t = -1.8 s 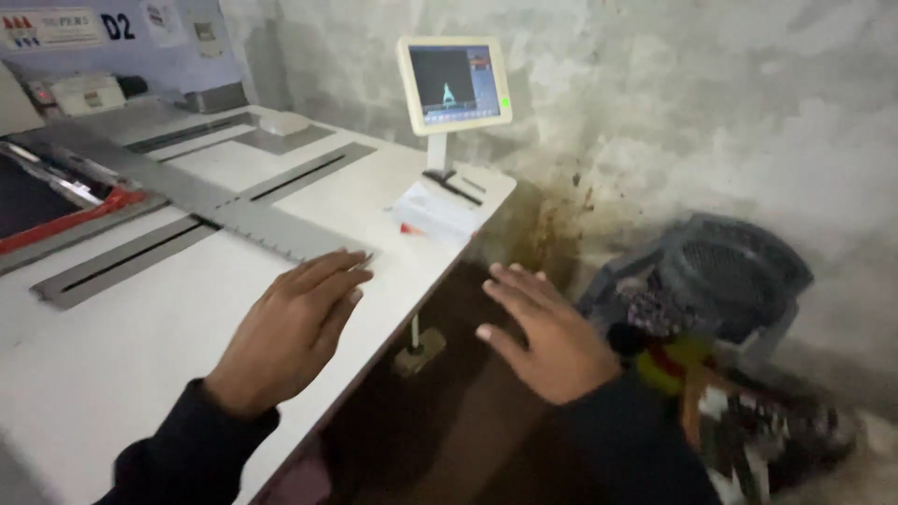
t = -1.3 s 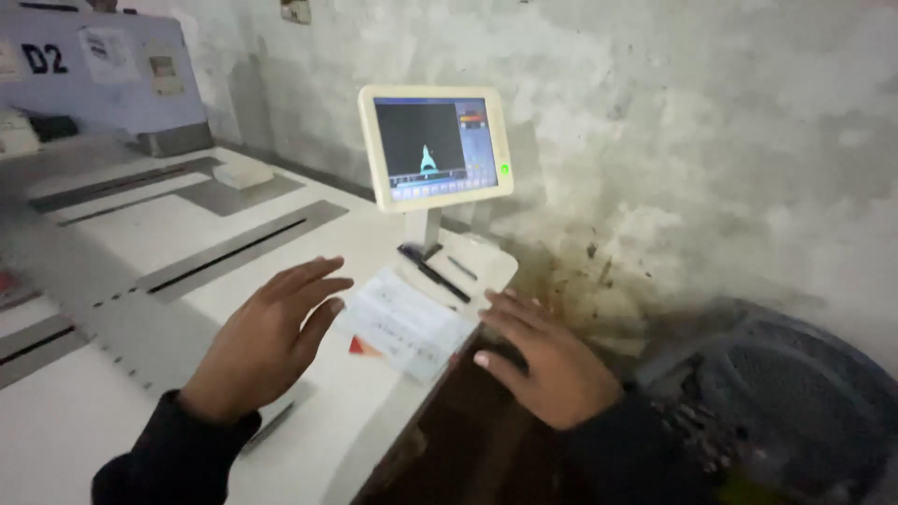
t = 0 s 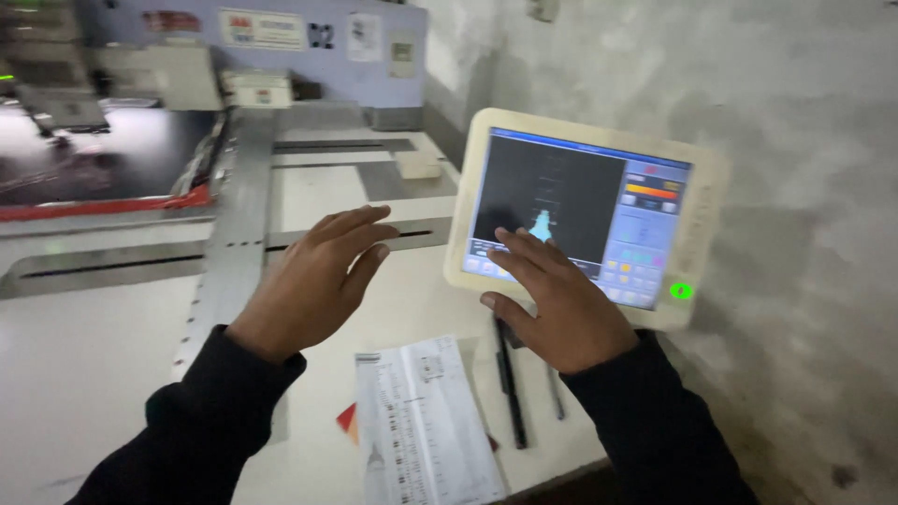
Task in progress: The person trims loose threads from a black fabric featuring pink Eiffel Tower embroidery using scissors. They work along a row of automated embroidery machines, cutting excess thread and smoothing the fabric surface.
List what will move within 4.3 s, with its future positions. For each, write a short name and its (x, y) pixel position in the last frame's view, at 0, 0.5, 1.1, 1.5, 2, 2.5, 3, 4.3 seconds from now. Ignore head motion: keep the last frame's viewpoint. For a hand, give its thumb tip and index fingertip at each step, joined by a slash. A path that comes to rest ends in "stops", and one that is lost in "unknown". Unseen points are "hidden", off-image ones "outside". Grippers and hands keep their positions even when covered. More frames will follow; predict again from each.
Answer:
left hand: (384, 248)/(398, 236) (164, 319)/(179, 292) unknown
right hand: (492, 301)/(490, 257) (353, 308)/(341, 264) outside outside outside outside outside outside

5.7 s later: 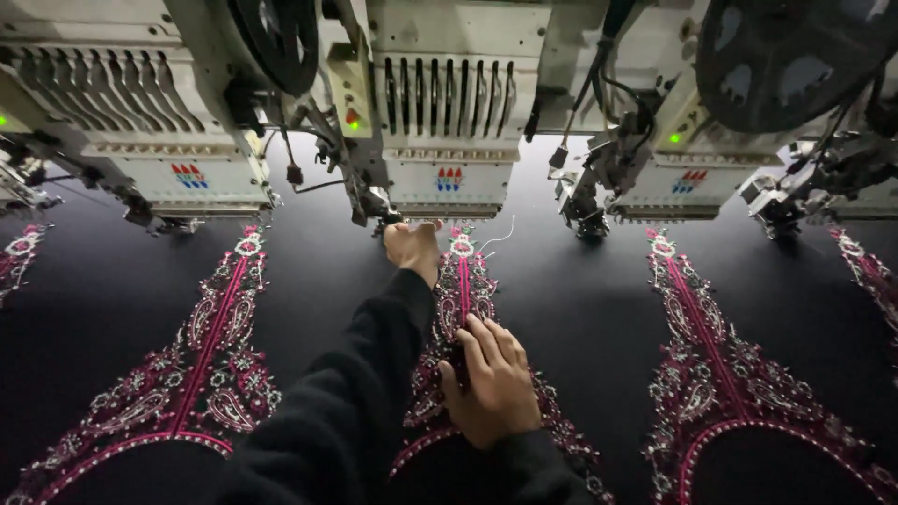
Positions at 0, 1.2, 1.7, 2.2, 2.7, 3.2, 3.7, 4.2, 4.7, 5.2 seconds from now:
left hand: (432, 231)/(413, 230) (425, 224)/(401, 238) (431, 228)/(411, 234) (424, 222)/(424, 239) (430, 235)/(433, 245) (413, 243)/(417, 251) (424, 217)/(408, 230) (422, 229)/(427, 228) (420, 211)/(427, 233) (412, 252)/(417, 254)
right hand: (442, 364)/(459, 333) (428, 363)/(450, 327) (426, 364)/(448, 330) (431, 350)/(463, 314) stops

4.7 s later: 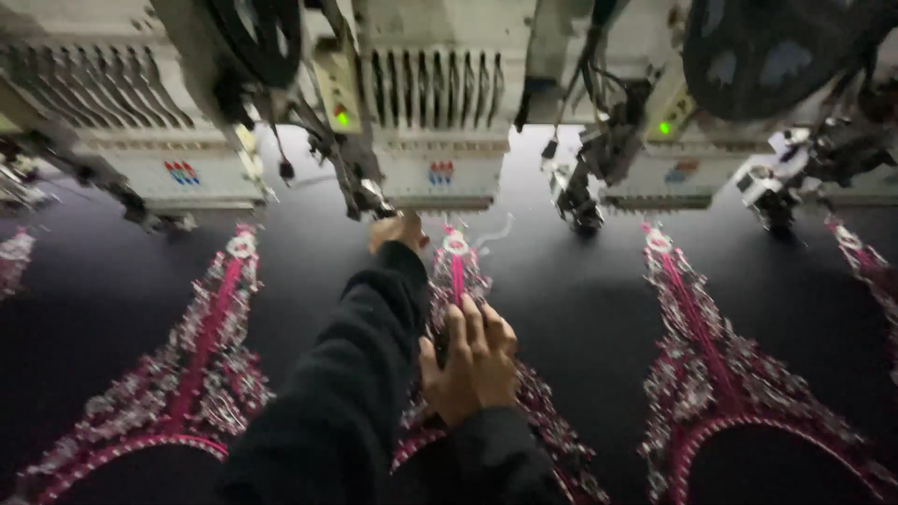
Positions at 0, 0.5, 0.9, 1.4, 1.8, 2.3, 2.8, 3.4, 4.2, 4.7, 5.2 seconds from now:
left hand: (407, 201)/(415, 223) (399, 242)/(405, 244) (374, 224)/(375, 225) (414, 214)/(419, 226) (409, 184)/(417, 185) (414, 226)/(421, 231) (413, 222)/(414, 229) (411, 201)/(418, 194) (385, 220)/(389, 208) (391, 219)/(394, 214) (392, 223)/(383, 219)

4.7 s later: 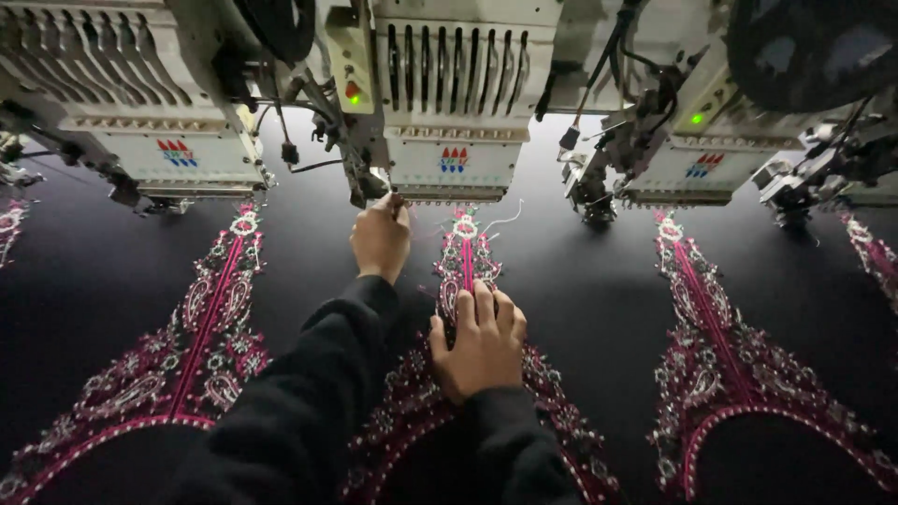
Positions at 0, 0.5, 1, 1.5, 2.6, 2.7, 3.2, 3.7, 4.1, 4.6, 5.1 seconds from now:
loose pink thread: (428, 233) (426, 231) (418, 228) (426, 235) hidden hidden hidden hidden hidden (418, 240) (412, 248)
left hand: (399, 209)/(403, 203) (400, 212)/(391, 208) (399, 213)/(402, 206) (398, 208)/(396, 202) (361, 217)/(360, 219) (380, 225)/(378, 225) (414, 205)/(432, 193) (408, 206)/(422, 207) (433, 233)/(436, 244) (442, 271)/(437, 271) (446, 286)/(440, 284)
right hand: (436, 322)/(462, 296) (437, 320)/(461, 297) (443, 319)/(467, 297) (446, 319)/(468, 299) (438, 317)/(463, 299) (438, 322)/(461, 303) (441, 323)/(464, 306) (439, 320)/(464, 302) (450, 325)/(465, 299) (495, 340)/(514, 318) (526, 360)/(546, 340)

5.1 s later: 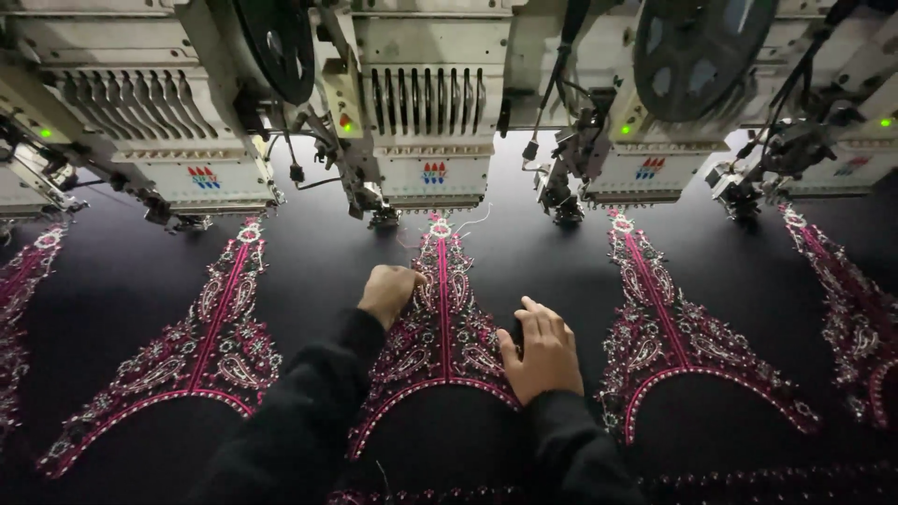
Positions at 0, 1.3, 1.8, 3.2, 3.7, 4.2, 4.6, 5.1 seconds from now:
loose pink thread: (403, 244) (427, 220) (420, 216) (407, 239) stops
left hand: (433, 276)/(429, 276) (462, 255)/(452, 256) (437, 259)/(419, 268) (425, 362)/(431, 356) (447, 375)/(451, 363) (461, 379)/(434, 382) (328, 341)/(321, 344) (409, 363)/(403, 364)
right hand: (500, 333)/(517, 316) (508, 332)/(525, 314) (508, 334)/(525, 316) (511, 364)/(515, 331) (501, 382)/(517, 345) (493, 383)/(516, 350) stops

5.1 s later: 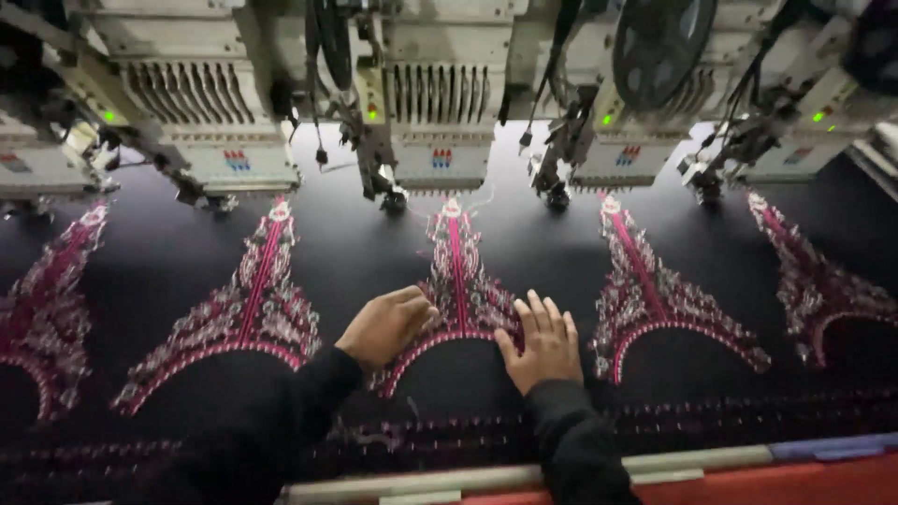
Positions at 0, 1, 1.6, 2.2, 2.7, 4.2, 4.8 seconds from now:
loose white thread: (484, 199) (484, 199) (484, 199) (476, 222) (482, 214) hidden hidden
loose pink thread: (422, 213) (422, 213) (422, 213) (422, 213) (422, 213) (402, 224) (409, 238)
left hand: (432, 315)/(426, 317) (464, 286)/(432, 249) (454, 257)/(443, 223) (449, 300)/(445, 263) (444, 297)/(441, 261) (396, 220)/(403, 231) (404, 247)/(413, 242)
right hand: (496, 333)/(518, 303) (477, 233)/(496, 208) (468, 241)/(460, 223) (469, 219)/(470, 221) (484, 210)/(477, 215) (406, 250)/(406, 248) (414, 181)/(410, 184)

